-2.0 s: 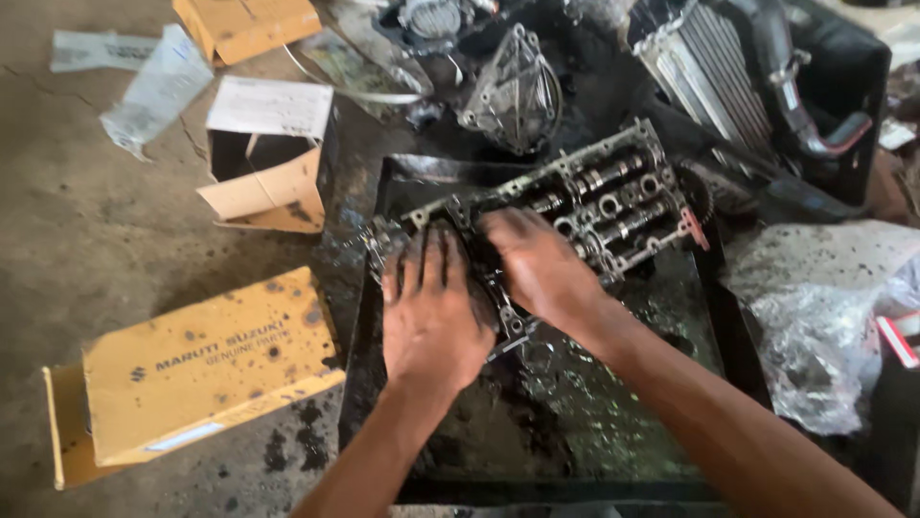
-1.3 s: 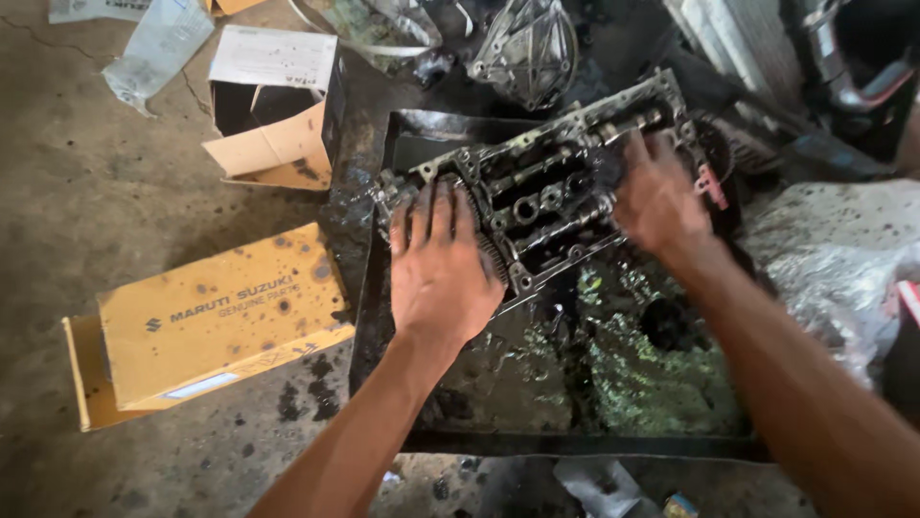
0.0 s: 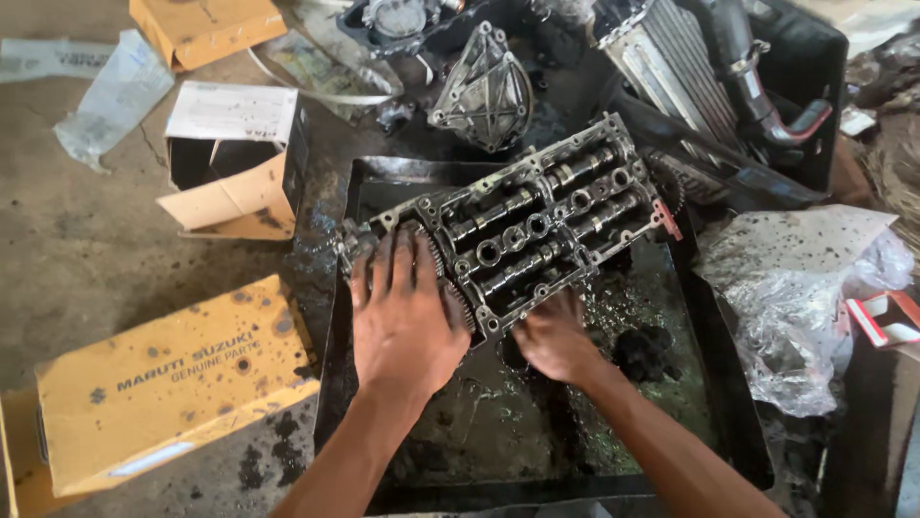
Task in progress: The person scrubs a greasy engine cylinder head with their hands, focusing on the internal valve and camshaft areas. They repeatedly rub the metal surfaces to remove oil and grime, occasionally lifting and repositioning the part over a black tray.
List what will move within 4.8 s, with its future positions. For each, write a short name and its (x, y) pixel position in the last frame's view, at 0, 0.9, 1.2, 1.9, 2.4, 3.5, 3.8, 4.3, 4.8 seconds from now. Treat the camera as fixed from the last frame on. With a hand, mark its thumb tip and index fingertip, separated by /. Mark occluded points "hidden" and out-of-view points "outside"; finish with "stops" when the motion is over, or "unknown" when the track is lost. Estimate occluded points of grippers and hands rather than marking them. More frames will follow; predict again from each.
small dark scrubbing brush: hidden (592, 262) (626, 235) (554, 314) (554, 189) (486, 220) (556, 209) (539, 241) (471, 234)
left hand: (448, 293)/(412, 232) (447, 294)/(410, 236) (449, 291)/(412, 234) (454, 295)/(415, 239) (450, 301)/(413, 245) (453, 297)/(414, 241) (414, 274)/(334, 216) (447, 281)/(385, 224) (442, 246)/(395, 209)
right hand: (531, 329)/(521, 307) (591, 277)/(603, 266) (624, 237)/(628, 235) (576, 336)/(561, 307) (573, 200)/(564, 173) (486, 236)/(497, 227) (562, 211)/(562, 199) (536, 257)/(529, 245) (513, 250)/(486, 240)

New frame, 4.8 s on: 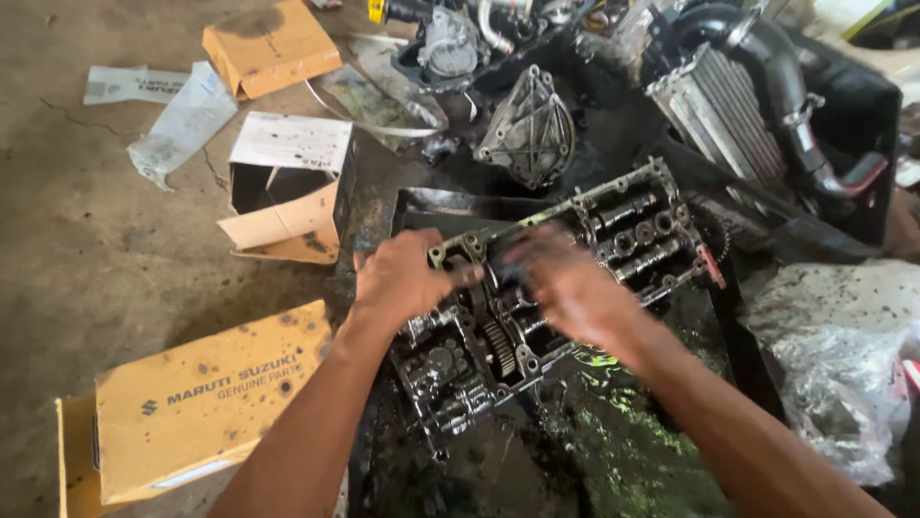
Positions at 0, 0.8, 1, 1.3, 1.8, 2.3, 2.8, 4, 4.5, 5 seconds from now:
small dark scrubbing brush: (510, 266) (635, 284) (613, 361) (583, 328) (520, 263) (503, 261) (500, 260) (507, 260) (529, 264) (559, 319)
left hand: (483, 278)/(437, 238) (471, 264)/(437, 240) (466, 261)/(432, 234) (482, 300)/(430, 228) (482, 290)/(438, 234) (481, 305)/(427, 239) (472, 266)/(437, 233) (475, 270)/(448, 232) (485, 288)/(437, 229) (469, 253)/(439, 241)
right hand: (551, 283)/(525, 273) (660, 299)/(632, 262) (630, 363)/(624, 339) (567, 371)/(567, 353) (539, 288)/(527, 262) (539, 279)/(510, 262) (526, 279)/(513, 249) (521, 273)/(531, 244) (541, 274)/(536, 257) (562, 360)/(568, 345)

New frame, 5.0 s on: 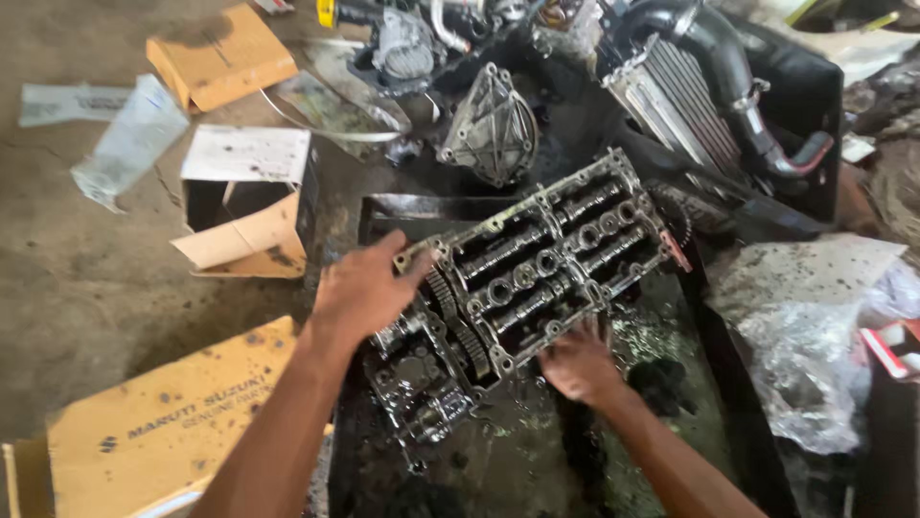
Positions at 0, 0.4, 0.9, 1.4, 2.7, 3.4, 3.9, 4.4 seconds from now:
small dark scrubbing brush: (535, 310) (556, 342) (560, 292) (544, 308) (543, 296) (515, 324) (522, 324) (531, 324)
left hand: (436, 251)/(406, 240) (462, 292)/(402, 240) (502, 331)/(403, 227) (488, 334)/(409, 226) (491, 361)/(404, 234) (474, 365)/(390, 234) (465, 342)/(387, 223) (489, 344)/(418, 221)
right hand: (541, 351)/(546, 335) (576, 387)/(574, 367) (557, 287)/(566, 260) (555, 343)/(579, 340) (552, 321)/(552, 303) (505, 333)/(503, 306) (558, 293)/(562, 281) (528, 321)/(522, 289)

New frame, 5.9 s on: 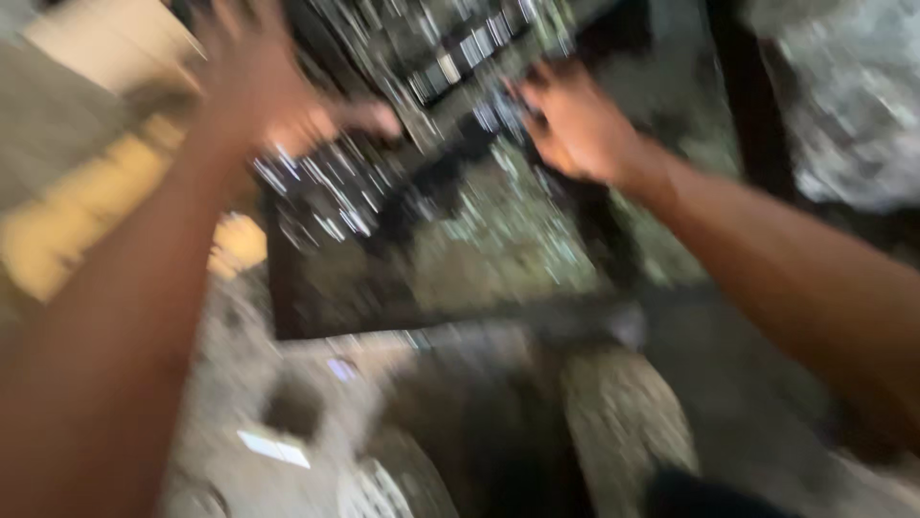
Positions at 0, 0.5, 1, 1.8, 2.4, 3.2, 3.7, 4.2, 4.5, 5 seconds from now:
greasy engine cylinder head: (438, 43) (443, 103) (442, 95) (413, 72) (472, 125) (489, 124) (486, 127) (486, 119) (478, 124) (487, 123)
small dark scrubbing brush: (503, 109) (510, 184) (529, 162) (586, 130) (640, 99) (598, 128) (613, 113) (599, 30) (629, 29) (618, 30)
left hand: (404, 152)/outside (399, 196)/(290, 37) (408, 175)/(305, 36) (366, 163)/outside (458, 230)/(342, 74) (461, 231)/(343, 77) (467, 233)/(347, 81) (465, 225)/(346, 76) (461, 226)/(342, 78) (462, 205)/(352, 79)
right hand: (534, 124)/(518, 80) (527, 198)/(516, 164) (503, 185)/(497, 172) (463, 161)/(464, 147) (675, 96)/(667, 68) (626, 130)/(606, 114) (632, 106)/(631, 113) (581, 35)/(575, 30) (684, 27)/(660, 11) (627, 28)/(607, 7)

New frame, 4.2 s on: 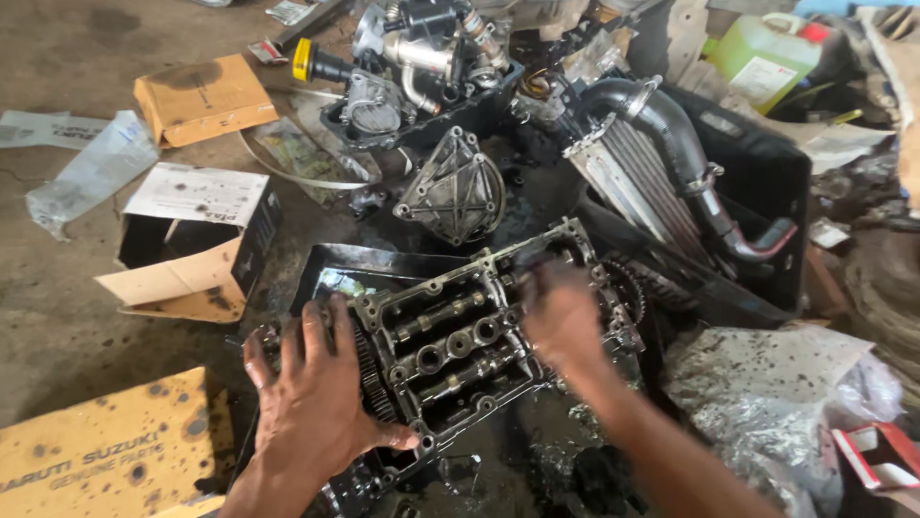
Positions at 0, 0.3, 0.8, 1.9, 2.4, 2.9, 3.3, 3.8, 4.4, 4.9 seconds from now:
small dark scrubbing brush: (538, 282) (557, 271) (550, 281) (551, 420) hidden hidden hidden (566, 247) (556, 238) (479, 265)
left hand: (416, 449)/(328, 296) (413, 450)/(323, 299) (416, 430)/(331, 298) (392, 409)/(328, 292) (405, 384)/(333, 305) (460, 428)/(389, 310) (463, 438)/(389, 325) (471, 421)/(395, 318) (458, 448)/(384, 330) (431, 402)/(343, 318)
right hand: (524, 284)/(519, 276) (597, 281)/(579, 262) (557, 282)/(542, 262) (570, 407)/(556, 400) (505, 445)/(501, 427) (633, 329)/(634, 302) (595, 284)/(593, 251) (564, 246)/(561, 230) (555, 218)/(554, 218) (479, 266)/(473, 261)

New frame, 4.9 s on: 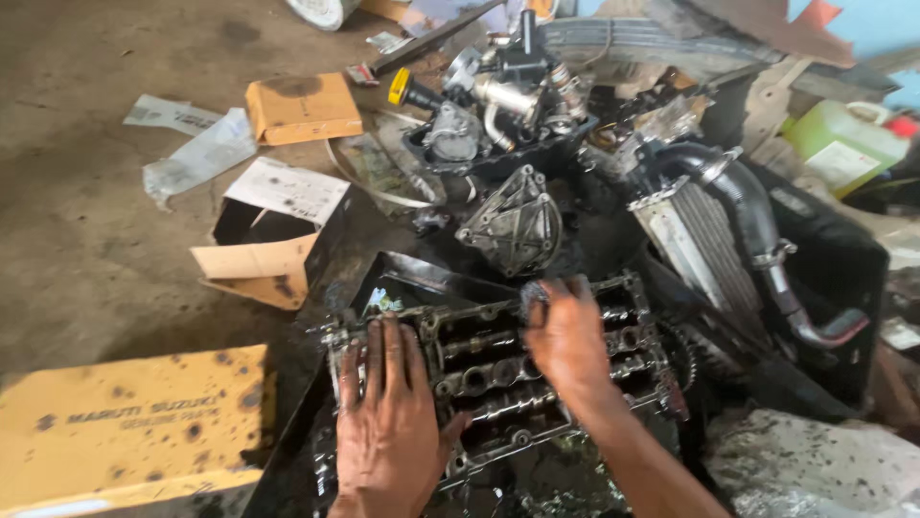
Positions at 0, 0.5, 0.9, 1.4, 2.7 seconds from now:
small dark scrubbing brush: (535, 299) (447, 343) (543, 448) hidden (418, 436)
left hand: (470, 421)/(405, 324) (426, 454)/(389, 335) (420, 460)/(390, 324) (410, 411)/(376, 317) (363, 376)/(360, 332)
right hand: (534, 300)/(530, 295) (446, 331)/(450, 314) (581, 476)/(574, 440) (499, 454)/(534, 408) (423, 468)/(410, 441)

